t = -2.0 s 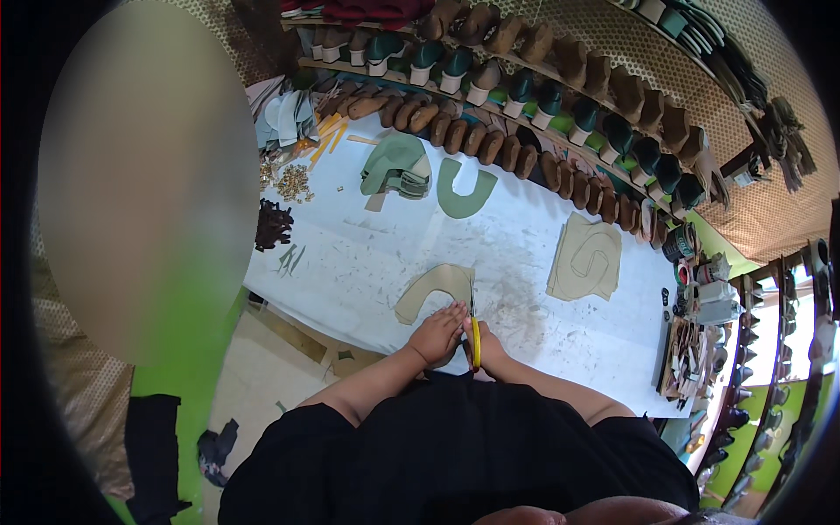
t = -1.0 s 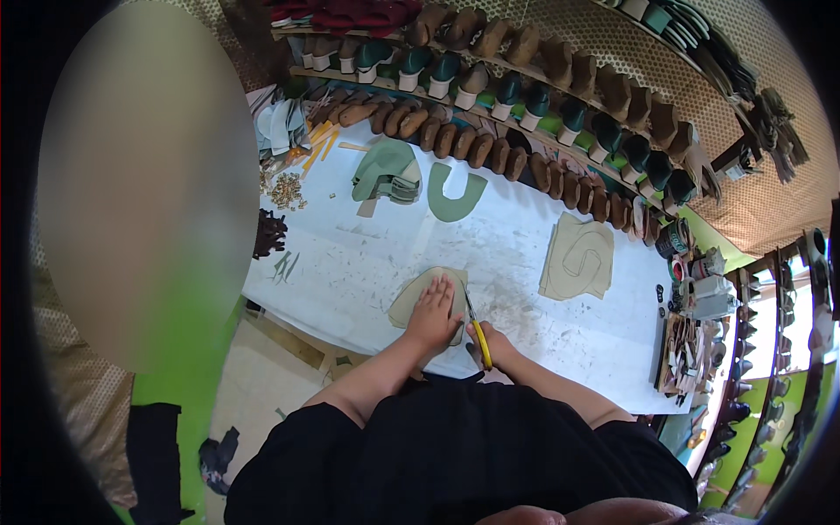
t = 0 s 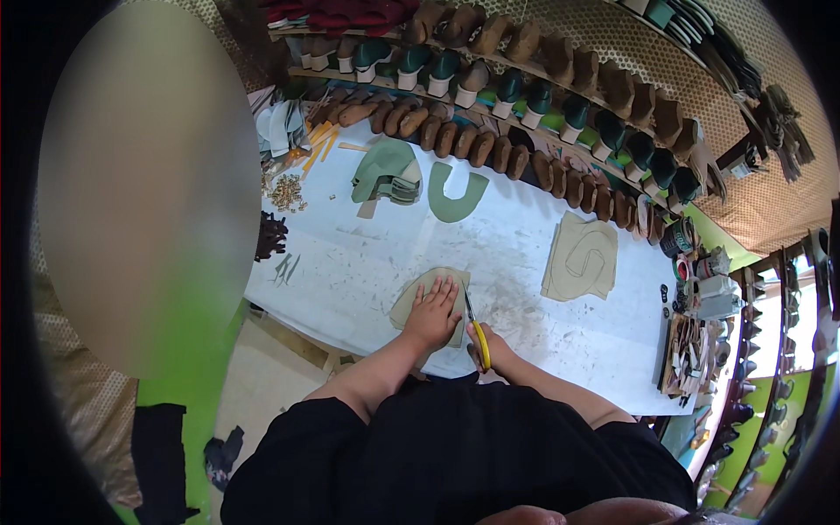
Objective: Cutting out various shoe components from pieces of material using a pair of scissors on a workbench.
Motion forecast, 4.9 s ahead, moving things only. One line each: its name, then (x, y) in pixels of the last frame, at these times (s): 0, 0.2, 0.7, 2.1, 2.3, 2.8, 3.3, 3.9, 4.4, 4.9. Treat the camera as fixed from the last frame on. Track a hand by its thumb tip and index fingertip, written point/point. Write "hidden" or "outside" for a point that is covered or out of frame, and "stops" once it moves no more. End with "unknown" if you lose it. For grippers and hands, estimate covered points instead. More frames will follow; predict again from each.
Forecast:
scissors with yellow and red handles: (476, 328) (474, 328) (477, 326) (482, 319) (483, 319) (482, 316) stops
right hand: (466, 325)/(473, 338) (465, 323)/(472, 337) (467, 322)/(477, 333) (472, 321)/(482, 327) (475, 322)/(483, 327) (475, 318)/(480, 328) (475, 317)/(480, 324) stops

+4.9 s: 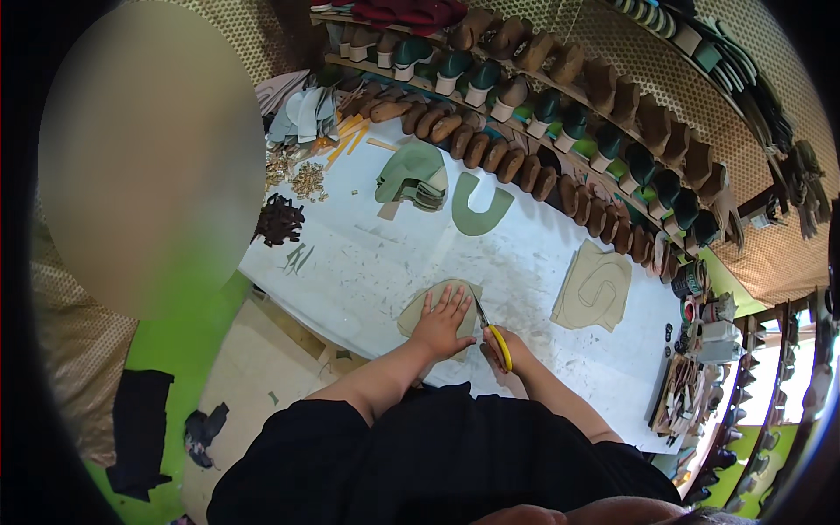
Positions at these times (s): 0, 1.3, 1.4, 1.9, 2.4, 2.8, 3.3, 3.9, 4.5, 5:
scissors with yellow and red handles: (491, 328) (498, 322) (499, 320) (501, 312) (502, 311) (504, 305) (502, 301) stops
right hand: (486, 327)/(488, 344) (491, 320)/(494, 336) (491, 322)/(499, 335) (494, 314)/(499, 326) (495, 315)/(499, 323) (500, 307)/(505, 321) (495, 307)/(501, 315) (496, 307)/(501, 316) (491, 305)/(497, 314) (492, 300)/(502, 312)

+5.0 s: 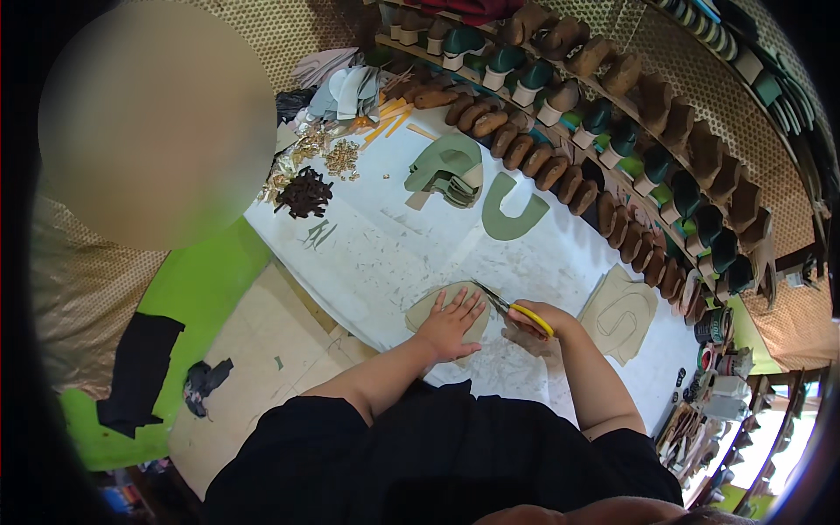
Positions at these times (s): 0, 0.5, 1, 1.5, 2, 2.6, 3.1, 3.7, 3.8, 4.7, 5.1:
scissors with yellow and red handles: (513, 308) (513, 306) (544, 320) (545, 366) (558, 389) stops
tan U-shaped piece of material: hidden hidden (448, 305) (452, 302) (456, 298) (468, 306) (471, 306) (471, 301) (479, 302) (517, 325) (481, 302)
right hand: (508, 311)/(515, 324) (506, 307)/(516, 321) (538, 323)/(541, 334) (534, 376)/(557, 370) (549, 402)/(572, 387) (547, 408)/(572, 395) (548, 409)/(573, 397) (556, 396)/(579, 384) (553, 380)/(578, 365) (523, 323)/(531, 325) (499, 294)/(500, 305)

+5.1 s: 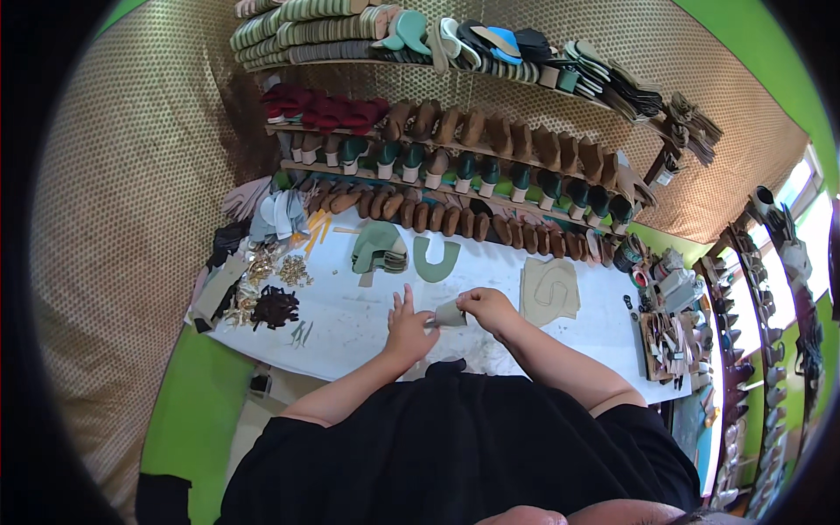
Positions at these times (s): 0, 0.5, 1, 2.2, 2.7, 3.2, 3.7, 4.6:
tan U-shaped piece of material: (448, 315) (431, 304) (427, 329) (427, 336) (434, 345) (435, 343) (435, 344) (451, 365)
left hand: (445, 334)/(435, 318) (407, 296)/(401, 302) (406, 327)/(392, 325) (430, 369)/(434, 361) (404, 359)/(408, 348) (404, 355)/(408, 349) (408, 357)/(407, 356) (437, 386)/(434, 381)
right hand: (457, 299)/(461, 309) (461, 287)/(463, 294) (458, 338)/(464, 344) (471, 364)/(477, 356) (484, 369)/(484, 361) (491, 372)/(494, 360) (489, 374)/(492, 365) (506, 373)/(508, 370)

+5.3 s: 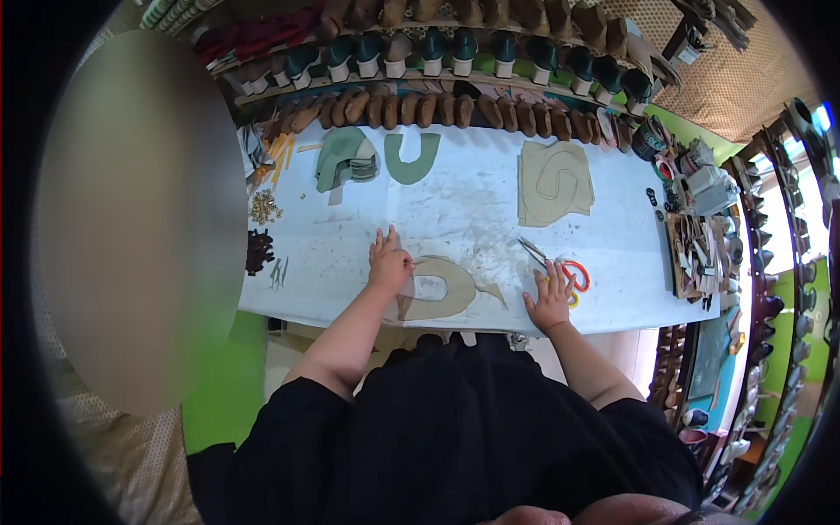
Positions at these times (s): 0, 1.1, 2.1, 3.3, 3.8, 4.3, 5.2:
scissors with yellow and red handles: (553, 269) (553, 269) (550, 273) (461, 293) (457, 282) stops
tan U-shaped piece of material: (441, 287) (414, 266) stops
left hand: (409, 268)/(408, 262) (400, 309)/(410, 282) (436, 287)/(435, 260) (439, 275)/(440, 263) stops
right hand: (526, 296)/(536, 271) (542, 282)/(560, 263) (556, 291)/(568, 262) (457, 288)/(464, 303) (453, 279)/(457, 291) (457, 281)/(467, 291) (459, 278)/(472, 291)

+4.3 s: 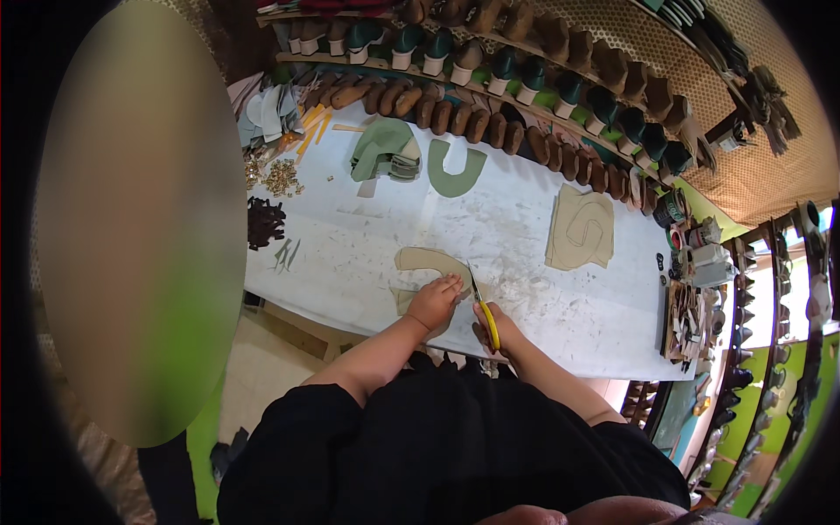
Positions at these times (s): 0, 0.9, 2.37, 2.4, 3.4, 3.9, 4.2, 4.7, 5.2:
left hand: (458, 295)/(462, 282) (457, 297)/(462, 284) (463, 292)/(458, 265) (463, 293)/(458, 266) (463, 301)/(460, 277) (461, 299)/(460, 278) unknown
right hand: (475, 305)/(478, 315) (479, 302)/(486, 317) (485, 301)/(496, 308) (486, 301)/(496, 309) (480, 311)/(490, 316) stops

